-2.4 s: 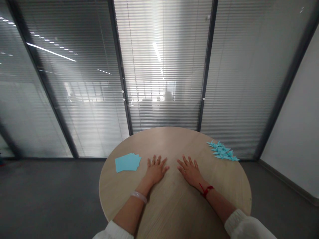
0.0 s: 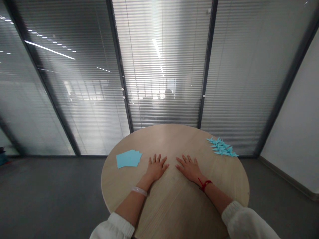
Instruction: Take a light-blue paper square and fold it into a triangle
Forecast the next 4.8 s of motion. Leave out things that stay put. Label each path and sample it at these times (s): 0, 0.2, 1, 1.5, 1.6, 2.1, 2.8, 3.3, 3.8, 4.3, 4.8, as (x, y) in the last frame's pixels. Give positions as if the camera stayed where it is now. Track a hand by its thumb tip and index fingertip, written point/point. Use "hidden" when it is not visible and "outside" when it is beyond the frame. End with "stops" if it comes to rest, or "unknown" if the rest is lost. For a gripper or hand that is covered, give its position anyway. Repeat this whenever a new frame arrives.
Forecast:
light-blue paper square: (133, 159) (133, 159) (133, 159) (132, 155) (134, 155) (137, 155) (136, 156) (151, 146) (170, 153) (170, 153) (175, 159)
right hand: (177, 166)/(177, 158) (177, 166)/(177, 158) (178, 162)/(178, 153) (180, 161)/(179, 152) (180, 160)/(179, 151) (181, 160)/(180, 150) (181, 159)/(181, 150) (180, 157)/(178, 149) (177, 161)/(172, 159) (176, 162)/(174, 161) (179, 157)/(180, 158)

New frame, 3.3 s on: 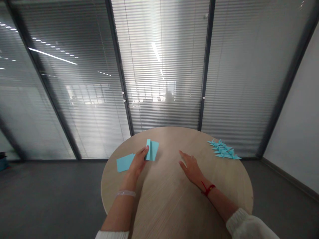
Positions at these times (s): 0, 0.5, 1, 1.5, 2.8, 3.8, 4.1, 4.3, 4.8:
light-blue paper square: (152, 150) (171, 157) (171, 157) (176, 163) (178, 164) (175, 162) stops
left hand: (149, 146)/(152, 149) (166, 150)/(175, 153) (170, 155)/(172, 157) (176, 159)/(180, 161) (180, 164)/(180, 167) (174, 157)/(169, 158) (175, 158)/(169, 159) (173, 156)/(171, 156) (170, 153)/(169, 152)
right hand: (181, 161)/(179, 152) (179, 165)/(174, 163) (177, 166)/(175, 165) (180, 160)/(181, 162) (179, 156)/(178, 157) (180, 157)/(180, 159) stops

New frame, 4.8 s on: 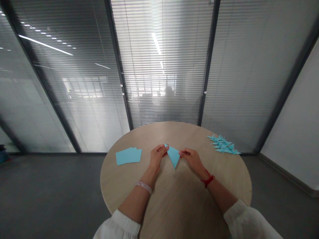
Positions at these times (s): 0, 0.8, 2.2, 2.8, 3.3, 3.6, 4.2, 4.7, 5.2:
light-blue paper square: (173, 155) (173, 156) (174, 156) (175, 155) (176, 152) (177, 152) (177, 151) stops
left hand: (169, 147)/(168, 145) (168, 146)/(168, 148) (174, 148)/(174, 149) (175, 150)/(175, 152) unknown
right hand: (180, 153)/(179, 155) (179, 153)/(178, 156) (180, 151)/(179, 153) (180, 151)/(179, 153) (183, 149)/(182, 151) stops

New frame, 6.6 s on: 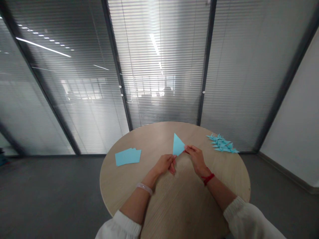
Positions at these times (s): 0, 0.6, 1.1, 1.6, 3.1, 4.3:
light-blue paper square: (178, 145) (174, 151) (172, 152) (174, 156) stops
left hand: (177, 155)/(175, 164) (173, 150)/(171, 154) (170, 149)/(168, 154) (174, 151)/(173, 154) (169, 146)/(169, 146) (170, 150)/(170, 149)
right hand: (186, 147)/(184, 149) (181, 150)/(180, 152) (181, 150)/(179, 154) (178, 154)/(177, 158) (177, 156)/(178, 161) (180, 154)/(178, 157)

